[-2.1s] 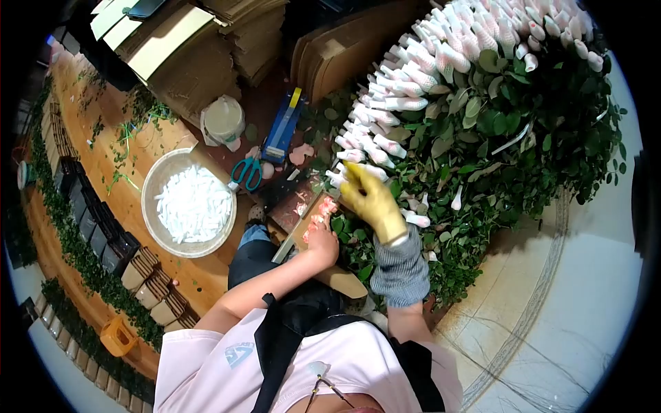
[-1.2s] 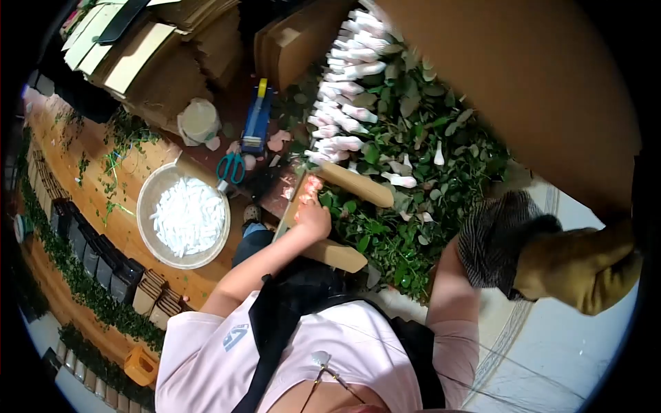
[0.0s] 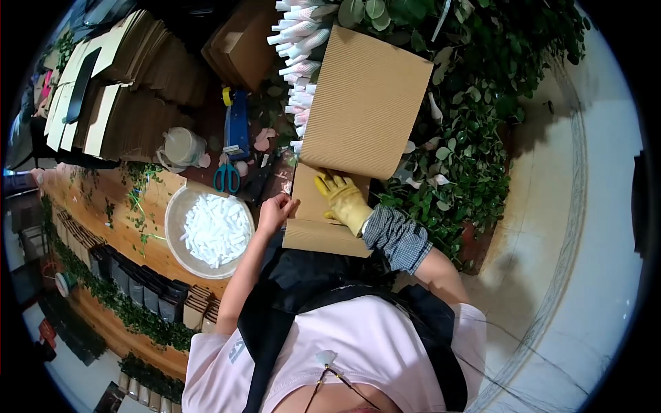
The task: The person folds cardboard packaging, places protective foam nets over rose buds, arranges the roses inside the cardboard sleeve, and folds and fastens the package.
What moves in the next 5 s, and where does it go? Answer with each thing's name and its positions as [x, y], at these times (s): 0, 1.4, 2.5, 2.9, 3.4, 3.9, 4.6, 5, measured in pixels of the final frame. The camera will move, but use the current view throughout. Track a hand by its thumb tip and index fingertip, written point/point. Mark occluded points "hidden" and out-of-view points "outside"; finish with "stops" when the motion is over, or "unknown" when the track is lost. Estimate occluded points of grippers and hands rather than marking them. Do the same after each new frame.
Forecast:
large corrugated cardboard sheet: [353, 139] [352, 148] [340, 151] [330, 146] [328, 137] [328, 138] [345, 143] [345, 143]
small cardboard insert: [101, 121] [97, 113] [316, 196] [319, 197] [327, 194] [327, 190] [335, 186] [335, 186]
long-stemmed rose: hidden hidden hidden hidden hidden hidden [511, 160] [402, 217]
white foam net: hidden hidden hidden hidden hidden hidden [468, 119] [320, 209]
left hand: [297, 201]/[290, 203] [116, 115]/[96, 110] [313, 189]/[302, 190] [309, 186]/[303, 185] [314, 203]/[312, 202] [312, 209]/[307, 203] [317, 208]/[309, 206] [289, 169]/[301, 181]
right hand: [326, 215]/[318, 176] [328, 210]/[319, 177] [333, 200]/[333, 198] [321, 203]/[317, 179] [320, 199]/[317, 179] [346, 244]/[344, 229] [512, 178]/[519, 171] [420, 220]/[415, 211]

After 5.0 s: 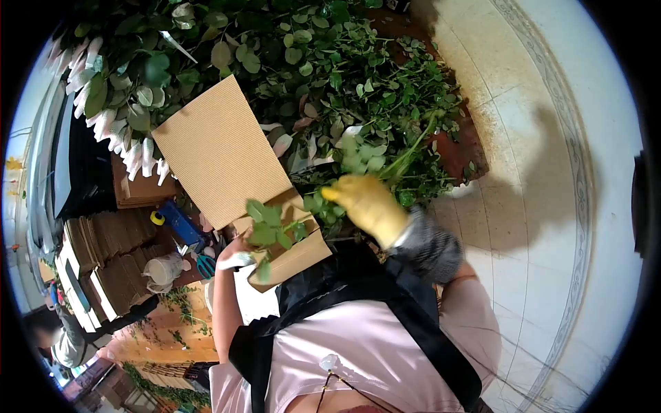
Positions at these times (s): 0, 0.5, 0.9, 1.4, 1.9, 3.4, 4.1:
long-stemmed rose: hidden hidden [404, 116] [425, 57] [426, 75] [329, 211] hidden
white foam net: hidden hidden [351, 133] [356, 50] [364, 52] hidden hidden
left hand: [233, 229]/[253, 228] [276, 254]/[274, 243] [275, 254]/[275, 243] [272, 250]/[271, 242] [272, 250]/[271, 242] [269, 248]/[271, 236] [267, 247]/[269, 233]
right hand: [341, 195]/[330, 190] [346, 207]/[344, 195] [407, 102]/[400, 92] [448, 73]/[450, 62] [447, 95]/[444, 82] [403, 96]/[402, 87] [442, 55]/[423, 30]

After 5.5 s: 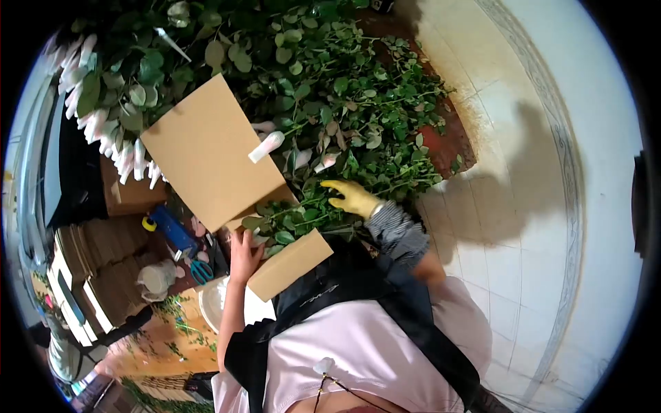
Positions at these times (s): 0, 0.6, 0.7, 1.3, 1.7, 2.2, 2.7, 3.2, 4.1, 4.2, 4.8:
long-stemmed rose: hidden [349, 91] [340, 81] [316, 197] [319, 197] [318, 196] hidden hidden [229, 229] stops
long-stemmed rose: hidden hidden hidden hidden hidden hidden [390, 120] [358, 117] [265, 203] [223, 222] [223, 222]
white foam net: hidden hidden hidden hidden hidden hidden hidden hidden [256, 257] [256, 257] [219, 270]
white foam net: hidden [268, 123] [259, 98] [237, 221] [237, 220] [236, 221] hidden hidden [237, 232] stops
white foam net: hidden hidden hidden hidden hidden hidden hidden [311, 135] [239, 219] [233, 221] [233, 221]
left hand: [260, 245]/[252, 231] [262, 247]/[258, 237] [262, 246]/[258, 237] [263, 246]/[251, 227] [263, 246]/[251, 227] [263, 245]/[254, 228] [264, 244]/[251, 229] [264, 243]/[249, 229] [245, 250]/[234, 240] [232, 252]/[233, 251] [226, 257]/[229, 262]
right hand: [333, 199]/[325, 183] [376, 89]/[383, 76] [395, 88]/[398, 64] [338, 187]/[344, 187] [342, 186]/[342, 188] [334, 182]/[335, 188] [383, 119]/[379, 107] [422, 106]/[413, 96] [318, 198]/[309, 182] [298, 218]/[284, 201] [276, 245]/[278, 240]

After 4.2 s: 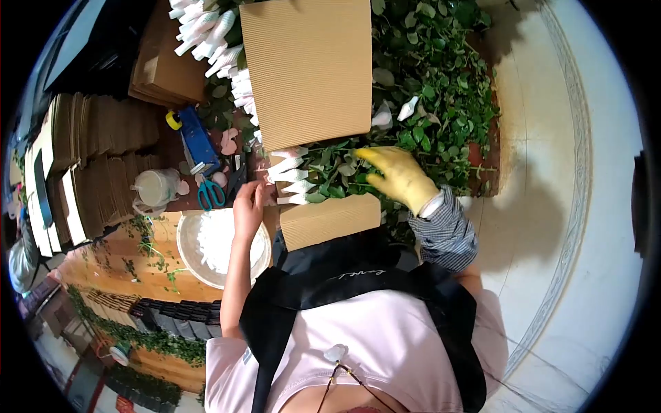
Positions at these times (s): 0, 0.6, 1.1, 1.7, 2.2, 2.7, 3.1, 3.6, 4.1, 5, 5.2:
long-stemmed rose: [325, 186] [325, 186] [308, 187] stops
long-stemmed rose: [325, 173] [325, 173] [325, 173] [307, 175] stops
long-stemmed rose: [328, 158] [328, 158] [328, 158] [328, 158] [328, 158] [298, 164] [296, 163] [292, 164] [295, 163] stops
long-stemmed rose: [336, 149] [336, 149] [336, 149] [336, 149] [336, 149] [336, 149] [297, 153] stops
white foam net: [293, 199] [246, 201] hidden hidden hidden hidden hidden hidden hidden hidden hidden
white foam net: [299, 187] [299, 187] [254, 181] hidden hidden hidden hidden hidden hidden hidden hidden
white foam net: [291, 176] [291, 176] [291, 176] [292, 177] [258, 178] hidden hidden hidden hidden hidden hidden
white foam net: [286, 165] [286, 165] [286, 165] [286, 165] [286, 165] [257, 175] hidden hidden hidden hidden hidden
white foam net: [290, 153] [290, 153] [290, 153] [290, 153] [290, 153] [290, 153] [234, 206] hidden hidden hidden hidden
left hand: [268, 186]/[267, 185] [259, 189]/[259, 195] [244, 187]/[250, 187] [283, 174]/[275, 182] [265, 171]/[261, 175] [268, 169]/[266, 173] [230, 203]/[223, 202] [278, 176]/[275, 169] [288, 167]/[285, 159] [288, 194]/[283, 196] [324, 192]/[314, 190]
right hand: [366, 176]/[358, 153] [319, 195]/[321, 190] [322, 181]/[323, 176] [319, 176]/[318, 169] [322, 166]/[321, 158] [324, 166]/[321, 162] [316, 152]/[322, 156] [308, 164]/[320, 160] [299, 164]/[315, 160] [309, 166]/[315, 160] [305, 166]/[310, 159]

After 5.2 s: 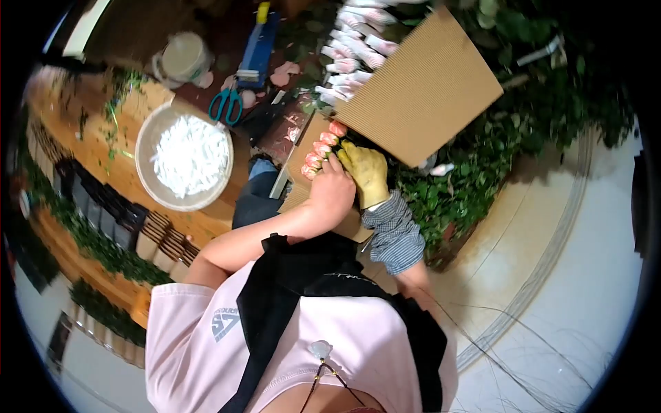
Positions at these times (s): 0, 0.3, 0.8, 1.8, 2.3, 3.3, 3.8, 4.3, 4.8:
left hand: [343, 186]/[334, 177] [340, 188]/[331, 176] [344, 179]/[334, 167] [308, 117]/[304, 117] [322, 133]/[321, 128] [347, 183]/[332, 164] stops
right hand: [341, 151]/[347, 148] [336, 153]/[341, 144] [337, 156]/[341, 144] [337, 150]/[344, 142] [338, 150]/[343, 141] [356, 162]/[352, 146] [341, 147]/[342, 134] [346, 143]/[345, 136] [399, 155]/[403, 136]

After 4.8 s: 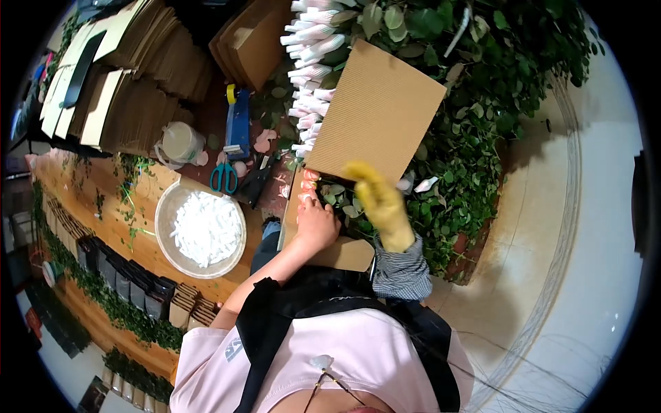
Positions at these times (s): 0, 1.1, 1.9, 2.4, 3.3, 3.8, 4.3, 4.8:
large corrugated cardboard sheet: [367, 142] [332, 216] [327, 231] [325, 230] [329, 202] [337, 201] stops
small cardboard insert: [104, 109] [90, 115] [207, 163] [305, 199] [297, 195] [318, 189] [324, 193] [324, 193]
long-stemmed rose: hidden hidden hidden hidden hidden hidden [464, 185] [410, 243]
left hand: [337, 221]/[322, 211] [92, 132]/[77, 135] [211, 198]/[180, 147] [305, 201]/[309, 202] [333, 269]/[331, 255] [322, 220]/[312, 217] [326, 223]/[322, 215] [319, 194]/[319, 201]
right hand: [360, 183]/[359, 165] [326, 219]/[319, 190] [324, 214]/[319, 191] [330, 212]/[327, 194] [322, 202]/[316, 182] [352, 214]/[341, 196] [467, 181]/[467, 175] [412, 231]/[408, 221]

